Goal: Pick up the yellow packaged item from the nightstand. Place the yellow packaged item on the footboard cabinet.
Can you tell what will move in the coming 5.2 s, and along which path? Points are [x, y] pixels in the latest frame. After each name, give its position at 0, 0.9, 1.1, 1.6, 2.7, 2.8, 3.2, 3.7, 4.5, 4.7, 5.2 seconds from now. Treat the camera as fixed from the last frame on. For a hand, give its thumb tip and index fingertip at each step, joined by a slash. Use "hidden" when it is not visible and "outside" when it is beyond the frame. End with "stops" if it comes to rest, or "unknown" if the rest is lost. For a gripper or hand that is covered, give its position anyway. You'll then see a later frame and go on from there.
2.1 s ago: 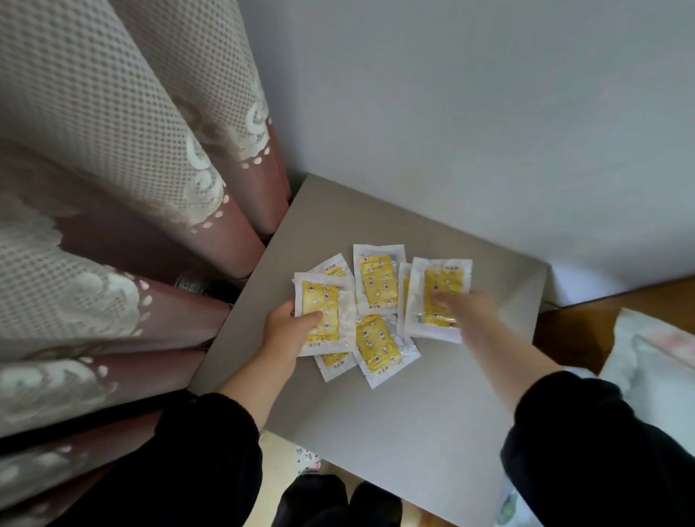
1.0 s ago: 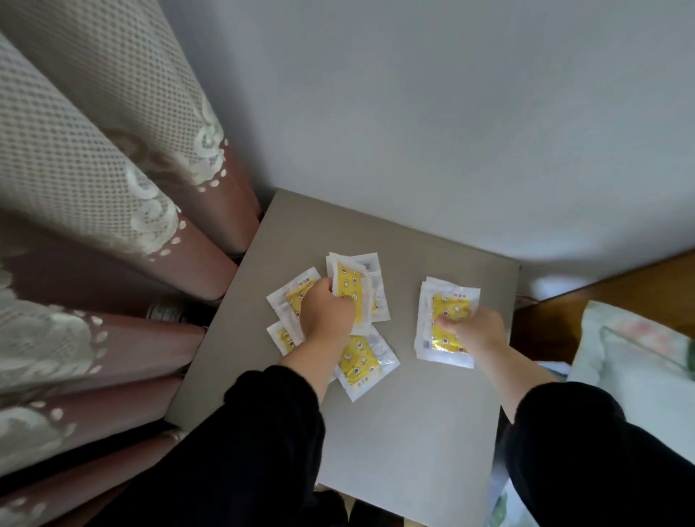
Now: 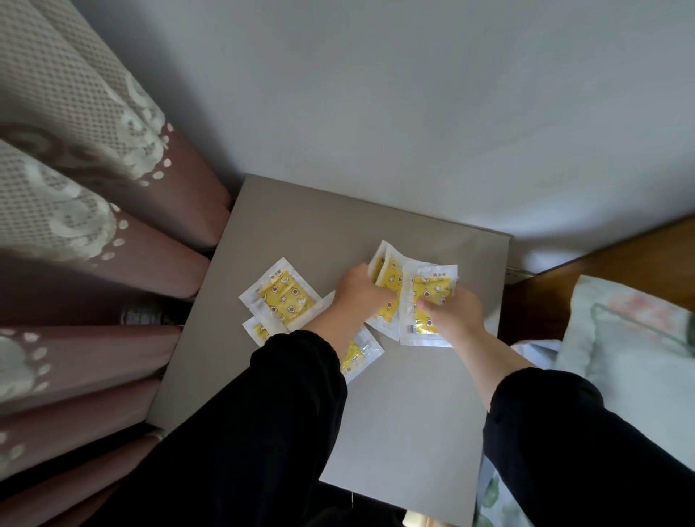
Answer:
stack of yellow packets: [391, 288] [225, 387] [227, 396] [234, 400] [258, 372] [252, 382] [247, 387] [260, 374] [305, 343] [305, 347] [303, 366]
stack of yellow packets: [430, 304] [340, 331] [333, 341] [342, 347] [299, 306] [297, 303] [311, 305] [361, 306] [380, 337] [378, 340] [386, 360]
yellow packet with white edges: [282, 296] [282, 296] [282, 296] [282, 296] [266, 288] [266, 285] [279, 274] [318, 292] hidden hidden hidden
yellow packet with white edges: [264, 331] [264, 331] [264, 331] [264, 331] [264, 331] [264, 331] [264, 331] [264, 331] [264, 329] [263, 335] [249, 361]
left hand: [394, 294]/[382, 281] [234, 385]/[224, 376] [237, 395]/[228, 383] [242, 398]/[232, 385] [264, 374]/[261, 367] [257, 382]/[254, 375] [253, 389]/[247, 383] [264, 373]/[259, 369] [307, 344]/[259, 312] [309, 348]/[285, 335] [311, 369]/[294, 351]
right hand: [411, 298]/[430, 299] [327, 335]/[351, 328] [319, 341]/[345, 330] [326, 349]/[356, 331] [294, 310]/[312, 286] [299, 311]/[311, 280] [304, 314]/[315, 303] [343, 313]/[345, 303] [360, 347]/[365, 328] [357, 353]/[362, 333] [365, 369]/[364, 346]

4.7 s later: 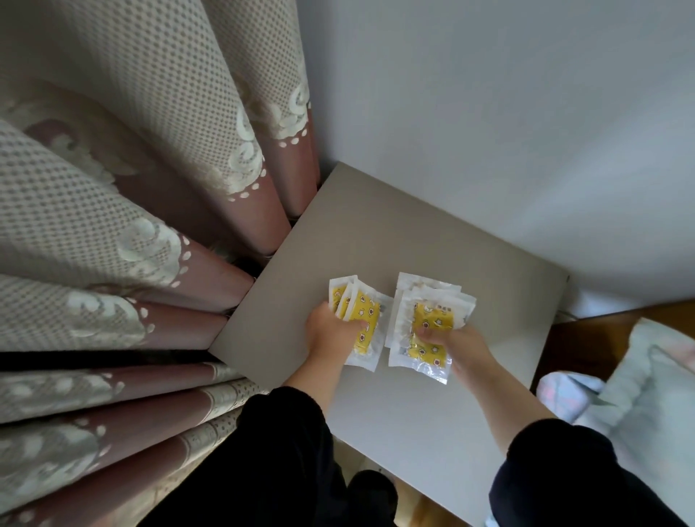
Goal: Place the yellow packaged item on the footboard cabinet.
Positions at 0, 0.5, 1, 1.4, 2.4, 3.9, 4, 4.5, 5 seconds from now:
stack of yellow packets: [363, 322] [364, 335] [366, 421] outside hidden hidden hidden hidden hidden
stack of yellow packets: [430, 332] [440, 349] [470, 474] outside hidden hidden hidden hidden hidden
yellow packet with white edges: [339, 298] [333, 314] hidden hidden hidden hidden hidden hidden hidden
left hand: [367, 324]/[346, 307] [371, 339]/[359, 320] [383, 436]/[371, 398] outside unknown
right hand: [410, 338]/[415, 323] [420, 352]/[420, 333] [439, 471]/[432, 430] outside unknown

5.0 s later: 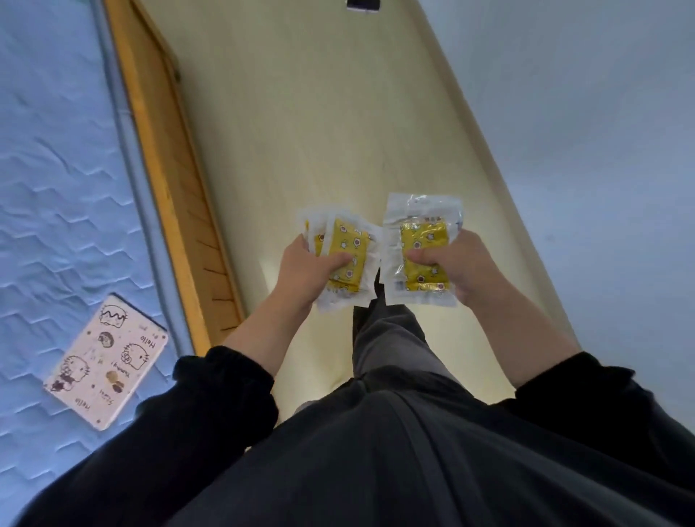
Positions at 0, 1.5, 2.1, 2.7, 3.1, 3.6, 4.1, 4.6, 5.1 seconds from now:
stack of yellow packets: [345, 256] outside outside outside outside outside outside outside outside
stack of yellow packets: [425, 254] outside outside outside outside outside outside outside outside
left hand: [351, 257]/[336, 241] outside outside outside outside outside outside outside outside
right hand: [403, 258]/[413, 241] outside outside outside outside outside outside outside outside

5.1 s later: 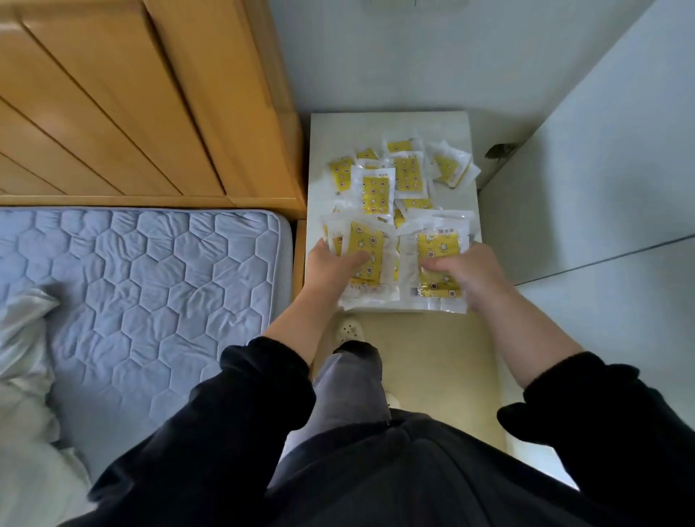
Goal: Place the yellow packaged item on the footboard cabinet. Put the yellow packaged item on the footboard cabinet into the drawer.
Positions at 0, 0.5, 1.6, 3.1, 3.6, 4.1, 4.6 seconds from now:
stack of yellow packets: [365, 255] [374, 190] [389, 175] stops
stack of yellow packets: [439, 263] [441, 201] [432, 181] [439, 187] stops
white cabinet drawer: [391, 305] [391, 305] [391, 305] [391, 305] [391, 305] [398, 310] [403, 359]
left hand: [375, 250]/[353, 238] [378, 180]/[352, 176] [394, 171]/[367, 144] [385, 334]/[388, 320] [370, 324]/[381, 303] [381, 314]/[383, 292] [394, 335]/[387, 336]
right hand: [416, 261]/[433, 248] [429, 194]/[439, 192] [427, 173]/[449, 158] [425, 338]/[419, 323] [418, 319]/[410, 311] [421, 317]/[418, 317] [426, 340]/[427, 339]

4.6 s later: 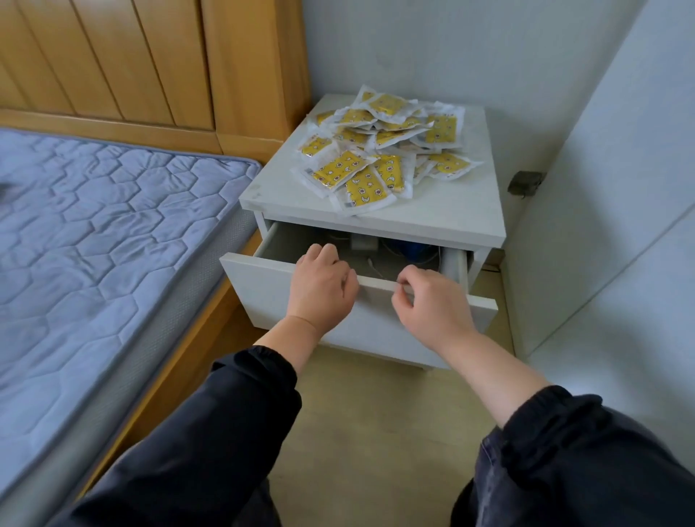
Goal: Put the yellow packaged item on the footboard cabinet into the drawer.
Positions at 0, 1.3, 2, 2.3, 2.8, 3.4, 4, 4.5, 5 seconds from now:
white cabinet drawer: [356, 312] [320, 453] stops
small bunch of yellow packets: [363, 179] [363, 179] [363, 179] [363, 179] [363, 179] [363, 179] [367, 194] [361, 185] [352, 191]
left hand: [349, 261]/[342, 284] [326, 343]/[326, 307] [318, 336]/[322, 312] [337, 269]/[347, 237] [333, 172]/[324, 143] [347, 179]/[339, 160] [372, 238]/[357, 172] [346, 204]/[351, 171] [358, 233]/[342, 168]
right hand: [399, 285]/[402, 289] [456, 367]/[449, 352] [433, 338]/[434, 315] [419, 255]/[413, 236] [418, 180]/[444, 161] [381, 192]/[395, 162] [391, 190]/[391, 181] [400, 187]/[387, 183] [390, 193]/[381, 187]

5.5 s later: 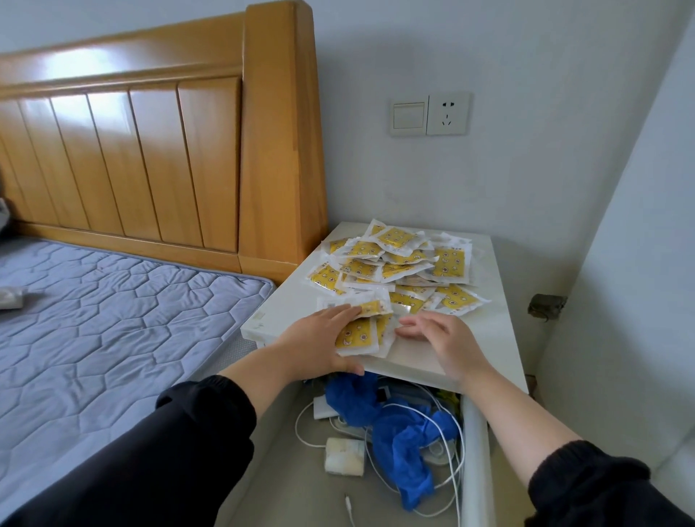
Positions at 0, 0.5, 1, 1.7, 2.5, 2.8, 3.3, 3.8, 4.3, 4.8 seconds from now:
small bunch of yellow packets: [364, 325] [383, 343] [385, 430] [370, 453] [352, 492] [351, 480] [349, 484] [313, 399] [301, 376] [314, 377]
left hand: [369, 361]/[365, 302] [363, 350]/[377, 323] [349, 430]/[380, 410] [342, 451]/[323, 389] [336, 476]/[337, 455] [335, 482]/[336, 456] [354, 477]/[351, 461] [310, 394]/[320, 392] [300, 372]/[304, 359] [312, 372]/[316, 361]
right hand: [415, 316]/[396, 323] [436, 302]/[431, 303] [423, 404]/[404, 412] [391, 454]/[387, 442] [372, 460]/[374, 459] [380, 474]/[379, 460] [376, 442]/[386, 492] [403, 328]/[402, 348] [414, 285]/[407, 252] [416, 265]/[407, 265]

